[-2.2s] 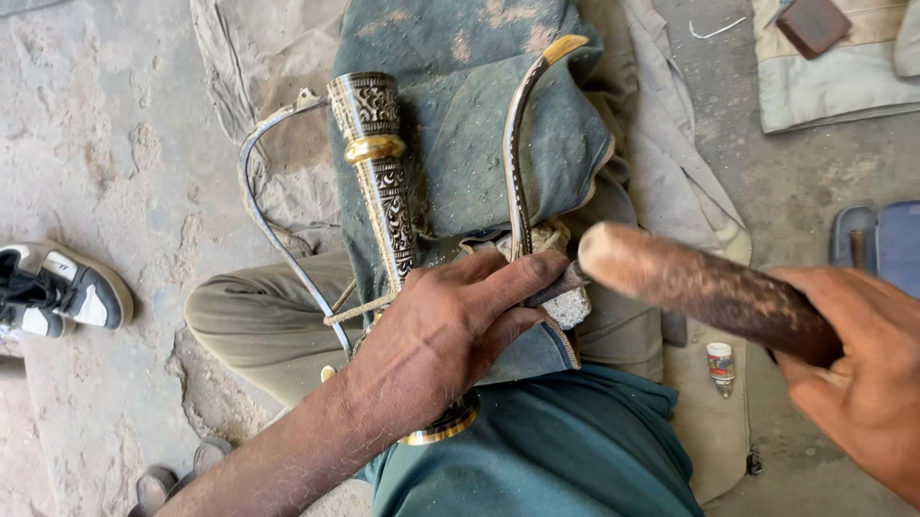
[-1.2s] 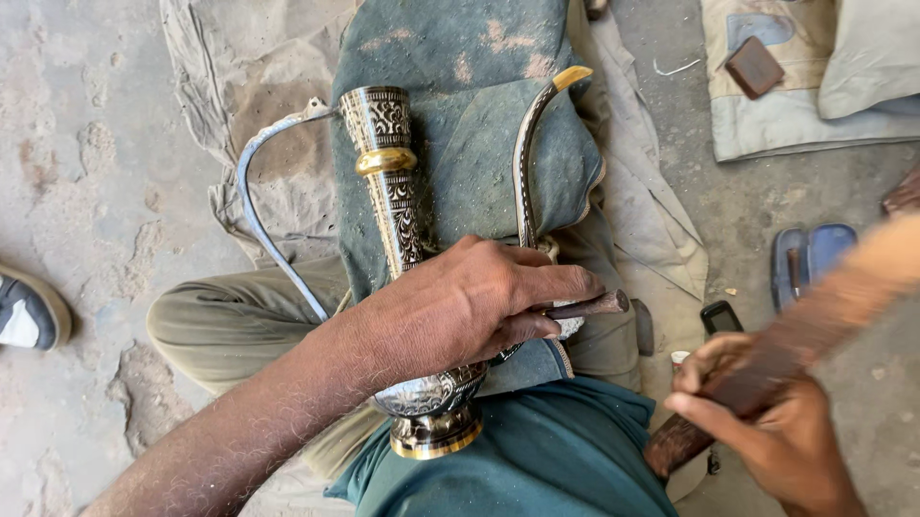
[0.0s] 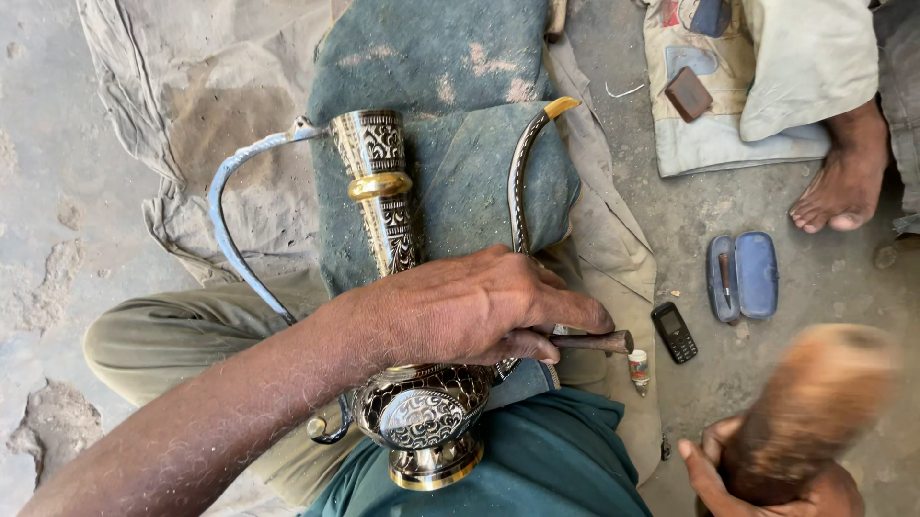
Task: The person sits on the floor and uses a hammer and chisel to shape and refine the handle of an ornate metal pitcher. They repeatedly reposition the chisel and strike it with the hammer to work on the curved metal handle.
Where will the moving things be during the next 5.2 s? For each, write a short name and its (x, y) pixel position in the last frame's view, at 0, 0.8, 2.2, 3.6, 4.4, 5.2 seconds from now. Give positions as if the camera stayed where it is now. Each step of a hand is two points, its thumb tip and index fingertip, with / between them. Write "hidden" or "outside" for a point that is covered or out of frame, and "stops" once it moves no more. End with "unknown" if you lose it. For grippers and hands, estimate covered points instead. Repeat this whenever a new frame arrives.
wooden mallet stick: (795, 416) (707, 425) (786, 440) (701, 327) (726, 386) (693, 378)
dark metal chisel: (578, 342) (576, 347) (589, 358) (510, 318) (543, 353) (547, 355)
left hand: (556, 370)/(615, 327) (551, 372)/(625, 337) (559, 374)/(634, 342) (535, 333)/(505, 278) (566, 367)/(536, 310) (564, 366)/(537, 311)
right hand: (691, 459)/(726, 432) (704, 456)/(730, 435) (723, 445)/(753, 445) (595, 429)/(626, 355) (572, 453)/(621, 397) (554, 459)/(599, 397)

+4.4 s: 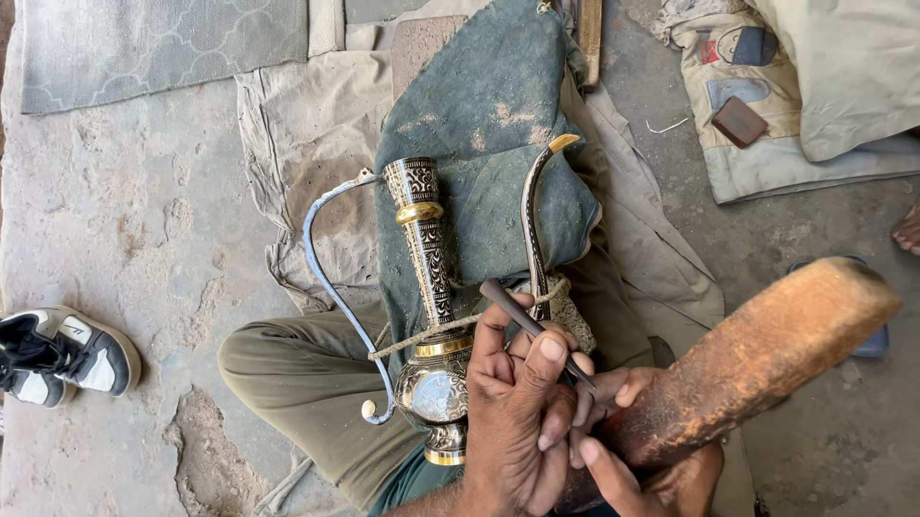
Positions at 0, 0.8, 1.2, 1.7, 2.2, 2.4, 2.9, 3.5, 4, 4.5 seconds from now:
wooden mallet stick: (733, 373) (708, 373) (704, 372) (711, 376) (712, 377) (703, 366) (706, 373) (708, 365) (775, 321) (735, 313)
dark metal chisel: (535, 332) (541, 336) (544, 334) (548, 339) (551, 340) (552, 340) (553, 337) (569, 296) (573, 297) (581, 301)
left hand: (551, 340)/(532, 298) (551, 342)/(536, 300) (555, 341)/(538, 304) (557, 346)/(544, 309) (558, 344)/(542, 309) (558, 343)/(545, 307) (556, 337)/(544, 304) (569, 325)/(577, 279) (573, 325)/(580, 272) (577, 328)/(587, 275)
right hand: (581, 441)/(625, 385) (570, 451)/(612, 391) (568, 452)/(609, 393) (568, 455)/(611, 396) (567, 457)/(611, 398) (573, 440)/(613, 391) (568, 448)/(612, 389) (678, 400)/(690, 339) (758, 380)/(775, 336) (778, 356)/(785, 293)

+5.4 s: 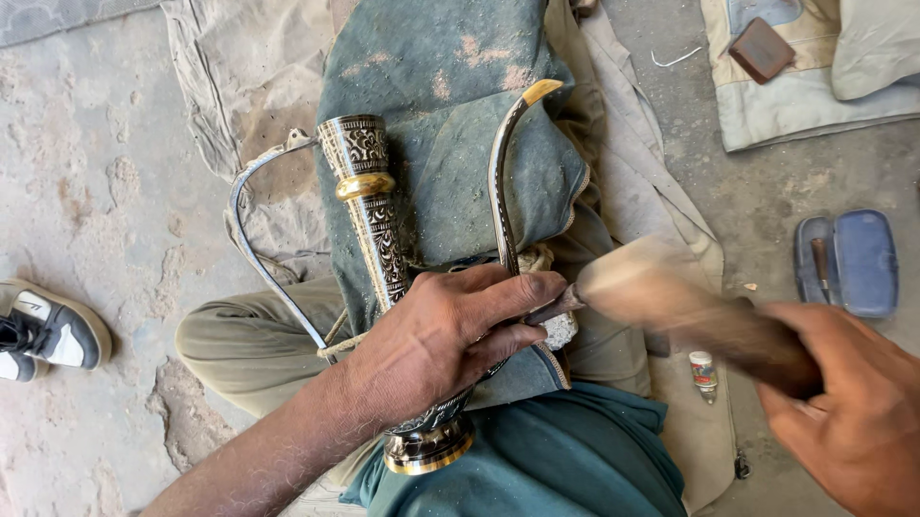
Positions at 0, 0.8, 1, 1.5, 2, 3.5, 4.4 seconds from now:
wooden mallet stick: (712, 322) (859, 313) (801, 300) (854, 360) (787, 302) (842, 315) (838, 338)
dark metal chisel: (548, 309) (546, 314) (546, 315) (549, 317) (545, 298) (553, 322) (548, 335)
left hand: (541, 340)/(565, 284) (539, 343)/(573, 286) (538, 346)/(576, 293) (542, 349)/(582, 294) (541, 333)/(555, 277) (539, 352)/(579, 301) (537, 363)/(576, 322)
right hand: (759, 370)/(775, 322) (761, 365)/(773, 323) (770, 367)/(785, 312) (753, 356)/(770, 316) (716, 375)/(752, 332) (744, 376)/(775, 348) (754, 380)/(788, 341)

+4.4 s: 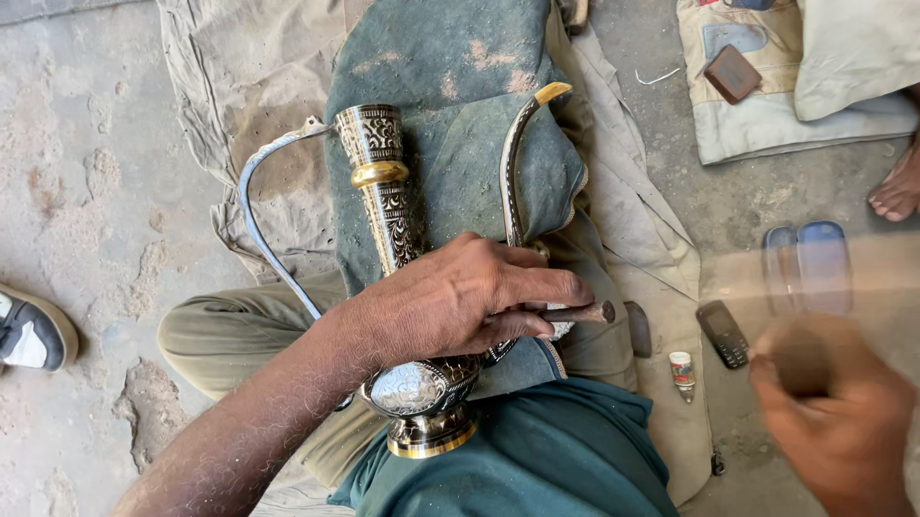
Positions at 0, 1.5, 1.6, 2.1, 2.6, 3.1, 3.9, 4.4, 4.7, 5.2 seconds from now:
wooden mallet stick: (812, 323) (753, 283) (862, 253) (751, 303) (754, 305) (855, 314) (841, 324) (840, 275) (825, 250) (749, 268)
dark metal chisel: (563, 313) (573, 268) (575, 268) (577, 277) (579, 283) (579, 288) (585, 296) (567, 254) (578, 250) (579, 253)
left hand: (554, 340)/(590, 302) (565, 300)/(593, 243) (565, 302)/(595, 244) (569, 308)/(612, 254) (566, 313)/(612, 257) (568, 316)/(623, 262) (576, 315)/(631, 274) (564, 288)/(579, 237) (570, 282)/(589, 225) (574, 282)/(599, 228)
right hand: (739, 364)/(769, 327) (773, 345)/(788, 301) (773, 346)/(785, 302) (772, 357)/(792, 321) (756, 352)/(777, 331) (769, 359)/(796, 340) (769, 365)/(792, 349) (749, 355)/(773, 324) (799, 336)/(812, 293) (797, 335)/(805, 280)

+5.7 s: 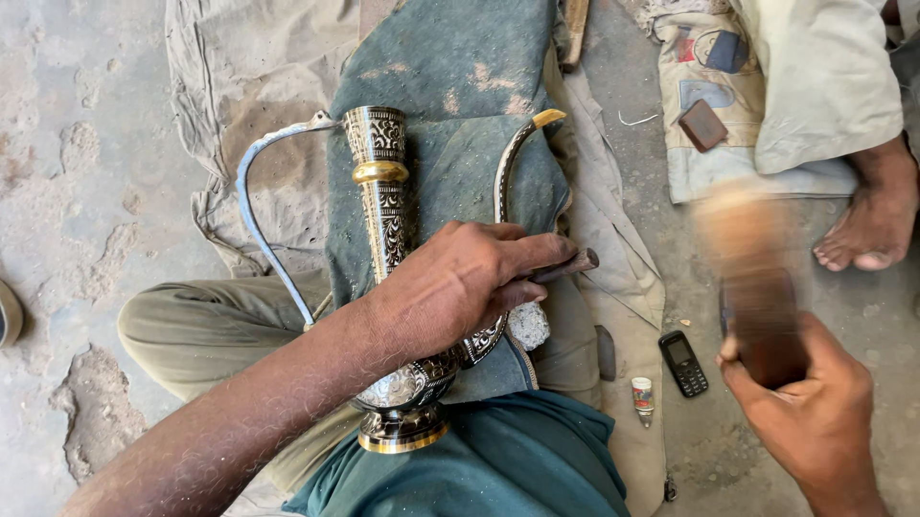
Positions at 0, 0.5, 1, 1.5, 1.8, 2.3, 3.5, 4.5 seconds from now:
wooden mallet stick: (758, 294) (826, 287) (700, 316) (848, 350) (742, 281) (830, 305) (817, 360) (695, 288)
dark metal chisel: (553, 270) (555, 274) (551, 278) (550, 262) (556, 264) (553, 270) (548, 290) (539, 295)
left hand: (545, 298)/(573, 249) (548, 299)/(578, 252) (545, 300)/(575, 256) (546, 289)/(567, 242) (545, 295)/(570, 246) (549, 298)/(565, 251) (541, 317)/(559, 272) (531, 329)/(545, 280)
right hand: (737, 364)/(752, 325) (722, 357)/(737, 317) (729, 368)/(746, 336) (756, 354)/(803, 333) (749, 338)/(769, 302) (744, 349)/(766, 323) (734, 358)/(765, 346) (726, 357)/(732, 317)

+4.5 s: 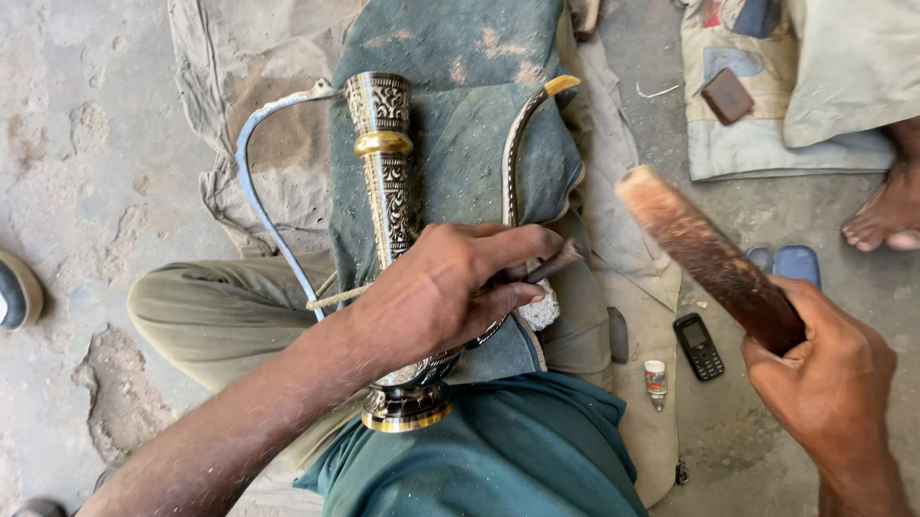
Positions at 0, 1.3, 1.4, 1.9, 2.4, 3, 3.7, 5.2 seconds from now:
wooden mallet stick: (714, 264) (826, 301) (833, 285) (646, 314) hidden hidden hidden hidden
dark metal chisel: (546, 267) (558, 273) (554, 269) (385, 244) (261, 303) (321, 273) hidden hidden
ornate engraved metal pitcher: (394, 248) (394, 248) (394, 248) (394, 248) (394, 248) (394, 248) (394, 248) (571, 346)
beige rope loop: (342, 296) (342, 296) (342, 296) (342, 296) (349, 278) (429, 242) (334, 317) (484, 125)
left hand: (537, 303)/(553, 251) (538, 302)/(560, 256) (544, 301)/(568, 254) (405, 302)/(397, 259) (276, 309)/(253, 285) (350, 260)/(353, 252) (420, 384)/(403, 358) (476, 128)/(486, 82)
right hand: (746, 337)/(754, 295) (754, 330)/(802, 276) (748, 343)/(788, 297) (611, 330)/(627, 306) (590, 289)/(602, 259) (556, 256)/(568, 212) (555, 236)/(561, 209) (563, 357)/(688, 362)

